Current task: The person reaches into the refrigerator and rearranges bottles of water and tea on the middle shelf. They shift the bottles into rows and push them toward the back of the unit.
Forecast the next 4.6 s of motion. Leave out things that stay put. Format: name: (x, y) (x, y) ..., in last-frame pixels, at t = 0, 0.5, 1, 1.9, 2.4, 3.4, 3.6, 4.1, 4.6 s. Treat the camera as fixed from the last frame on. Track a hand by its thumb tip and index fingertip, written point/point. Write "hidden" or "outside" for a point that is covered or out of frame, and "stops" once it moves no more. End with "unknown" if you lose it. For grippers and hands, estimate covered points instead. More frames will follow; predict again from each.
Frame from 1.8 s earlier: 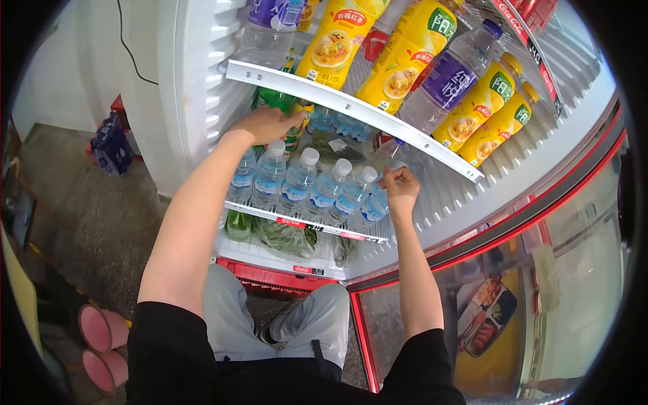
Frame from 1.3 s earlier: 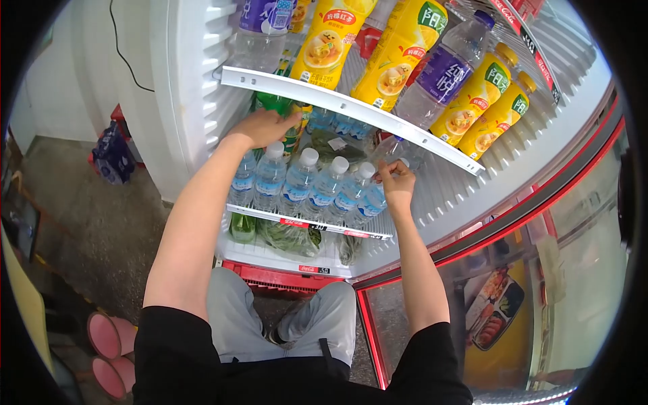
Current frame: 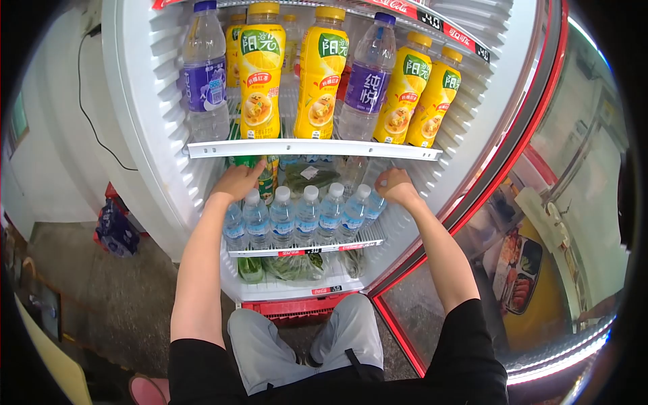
left hand: (264, 161)/(252, 189) (264, 162)/(253, 187) (263, 165)/(253, 190) (266, 177)/(256, 185) stops
right hand: (381, 187)/(378, 186) (368, 182)/(378, 182) (358, 174)/(366, 186) (358, 193)/(364, 192) (352, 187)/(360, 194) (356, 191)/(367, 193) (356, 192)/(368, 193) (361, 193)/(366, 196) (362, 194)/(367, 195)

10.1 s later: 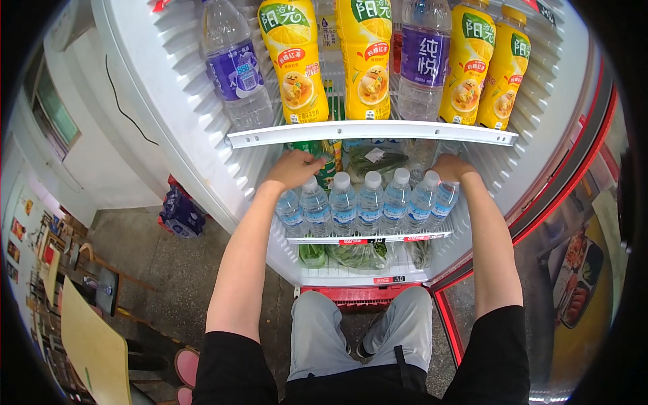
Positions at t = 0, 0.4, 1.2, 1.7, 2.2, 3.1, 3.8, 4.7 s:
small water bottle with blue label: (316, 207) (316, 207) (316, 207) (316, 207) (316, 207) (314, 210) (314, 192) (309, 188)
small water bottle with blue label: (444, 200) (445, 201) (444, 201) (445, 200) (444, 201) (450, 184) stops
left hand: (325, 160)/(312, 173) (325, 160)/(312, 174) (325, 160)/(312, 173) (325, 160)/(312, 174) (325, 163)/(311, 173) (327, 189)/(321, 177) (321, 173)/(316, 166) (322, 167)/(317, 160)
right hand: (430, 179)/(437, 180) (431, 178)/(437, 179) (430, 179)/(437, 180) (430, 178)/(437, 180) (429, 178)/(437, 178) (354, 200)/(359, 172) (363, 194)/(369, 170) (359, 176)/(360, 161)

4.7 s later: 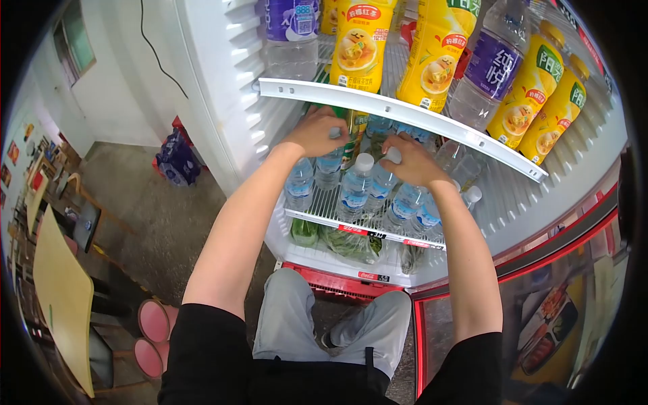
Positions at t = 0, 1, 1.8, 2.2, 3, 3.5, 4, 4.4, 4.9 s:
small water bottle with blue label: (354, 187) (355, 187) (352, 181) (348, 170) (358, 167) stops
left hand: (346, 144)/(342, 135) (360, 180)/(364, 154) (360, 168)/(358, 149) (358, 158)/(352, 138) (333, 135)/(342, 135) (335, 136)/(335, 127) (340, 139)/(333, 129) stops
right hand: (383, 164)/(387, 149) (381, 169)/(392, 156) (380, 169)/(391, 155) (381, 168)/(392, 154) (379, 166)/(392, 154) (378, 167)/(392, 154) (381, 154)/(397, 152) stops

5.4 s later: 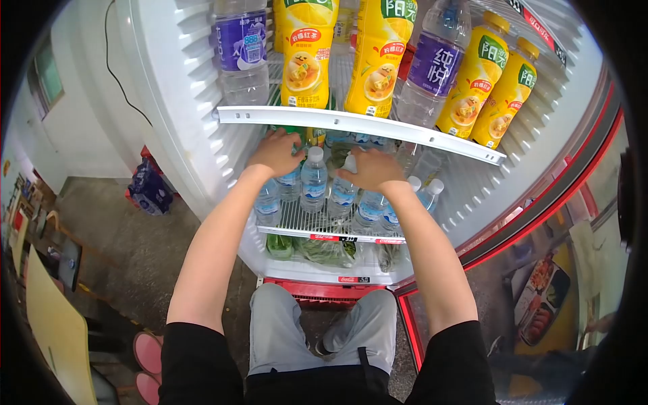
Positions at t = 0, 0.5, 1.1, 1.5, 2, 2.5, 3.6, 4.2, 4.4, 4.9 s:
small water bottle with blue label: (344, 187) (344, 188) (348, 191) (346, 209) stops
left hand: (300, 154)/(295, 146) (302, 155)/(296, 147) (344, 163)/(333, 158) (399, 187)/(386, 176) (393, 178)/(381, 173) (396, 185)/(381, 179) (385, 201)/(390, 199) (385, 198)/(391, 197) (379, 199)/(384, 193) (377, 192)/(370, 193)
right hand: (340, 173)/(358, 158) (340, 174)/(358, 156) (342, 172)/(356, 159) (350, 169)/(350, 168) (353, 167)/(355, 166) (356, 168)/(359, 166) (354, 174)/(356, 161) stops

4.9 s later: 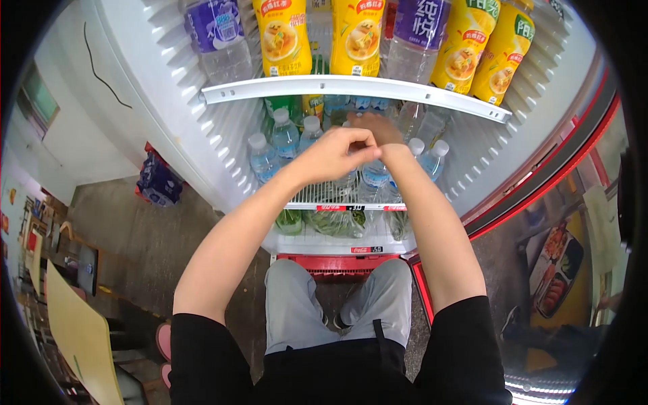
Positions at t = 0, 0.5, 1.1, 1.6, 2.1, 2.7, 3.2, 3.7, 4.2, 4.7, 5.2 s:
small water bottle with blue label: (344, 180) (341, 158) (345, 155) stops
left hand: (376, 156)/(369, 157) (293, 98)/(285, 92) (295, 115)/(284, 110) (296, 115)/(282, 114) (296, 116)/(283, 115) (297, 116)/(282, 117) (297, 117)/(282, 112) (299, 119)/(281, 108) (295, 119)/(279, 110) (295, 121)/(279, 108) (299, 125)/(286, 105)
right hand: (351, 140)/(353, 127) (341, 129)/(351, 113) outside outside outside (515, 328)/(518, 317) (341, 109)/(345, 105) (338, 121)/(353, 124) (338, 127)/(352, 125) (339, 129)/(353, 123) (336, 137)/(349, 121)

